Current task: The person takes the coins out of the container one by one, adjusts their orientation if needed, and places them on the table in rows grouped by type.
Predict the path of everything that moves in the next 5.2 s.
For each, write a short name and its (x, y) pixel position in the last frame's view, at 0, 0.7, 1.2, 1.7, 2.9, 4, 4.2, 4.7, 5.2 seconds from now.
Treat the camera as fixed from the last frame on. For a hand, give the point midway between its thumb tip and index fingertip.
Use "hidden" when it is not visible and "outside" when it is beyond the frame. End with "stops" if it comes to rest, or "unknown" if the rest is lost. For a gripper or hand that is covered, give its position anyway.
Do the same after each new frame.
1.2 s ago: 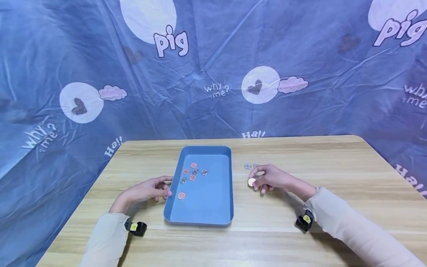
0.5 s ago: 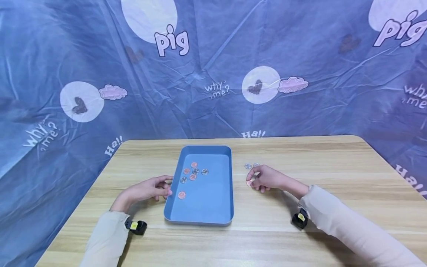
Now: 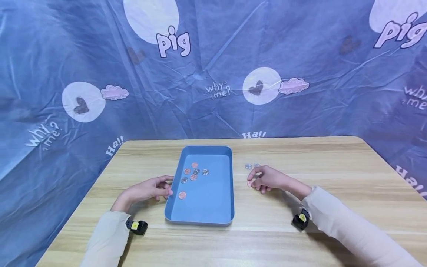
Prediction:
right hand: (254, 185) (263, 173) (261, 159) (242, 151) (187, 165) (181, 187) (181, 189) (181, 194) (183, 196)

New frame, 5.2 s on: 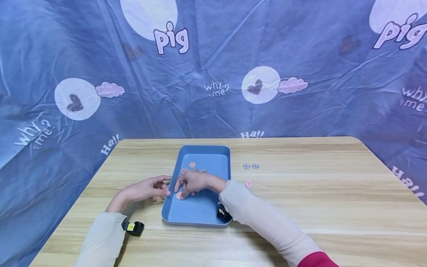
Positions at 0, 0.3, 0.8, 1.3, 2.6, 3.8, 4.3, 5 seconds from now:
copper coin: (179, 195) (179, 195) (180, 195) (181, 194) (175, 180) (238, 166) (255, 175) (261, 182)
right hand: (180, 197) (181, 199) (183, 199) (183, 197) (178, 182) (241, 167) (260, 176) (265, 186)

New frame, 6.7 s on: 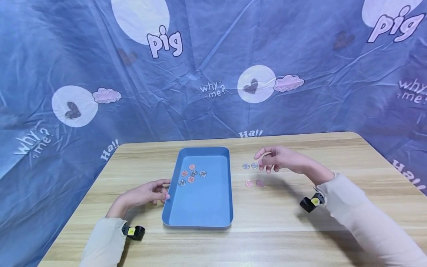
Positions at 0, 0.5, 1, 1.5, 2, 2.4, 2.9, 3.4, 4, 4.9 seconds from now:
right hand: (263, 163) (245, 145) (217, 137) (203, 146) (197, 158) (198, 164) (201, 170) (203, 176) stops

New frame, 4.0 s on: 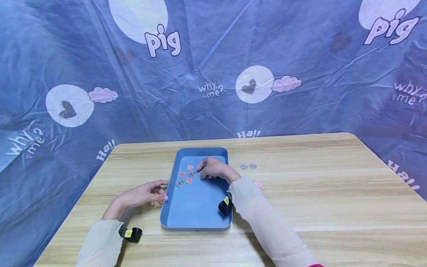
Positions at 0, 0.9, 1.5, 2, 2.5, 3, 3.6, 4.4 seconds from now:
silver coin: (201, 174) (201, 175) (201, 177) (200, 178) (199, 178) (198, 177) (190, 169) (204, 151)
right hand: (202, 176) (203, 177) (203, 179) (202, 180) (201, 180) (199, 179) (195, 167) (206, 152)

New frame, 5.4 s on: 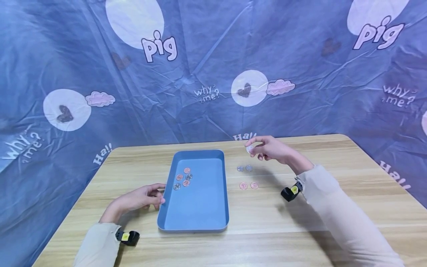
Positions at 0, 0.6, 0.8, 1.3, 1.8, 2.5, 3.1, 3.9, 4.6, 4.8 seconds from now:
silver coin: (250, 149) (257, 158) (257, 160) (258, 165) (258, 167) stops
right hand: (252, 150) (261, 160) (261, 162) (261, 167) (262, 169) (262, 170) (265, 161) (241, 153) (207, 154) (200, 157)

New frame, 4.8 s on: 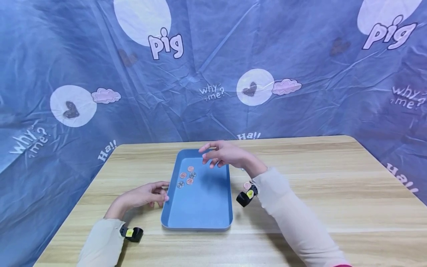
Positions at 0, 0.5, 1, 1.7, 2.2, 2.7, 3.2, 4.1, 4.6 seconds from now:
right hand: (205, 156) (195, 166) (189, 178) (189, 182) (192, 184) (192, 185) (193, 186) (193, 184) (192, 182)

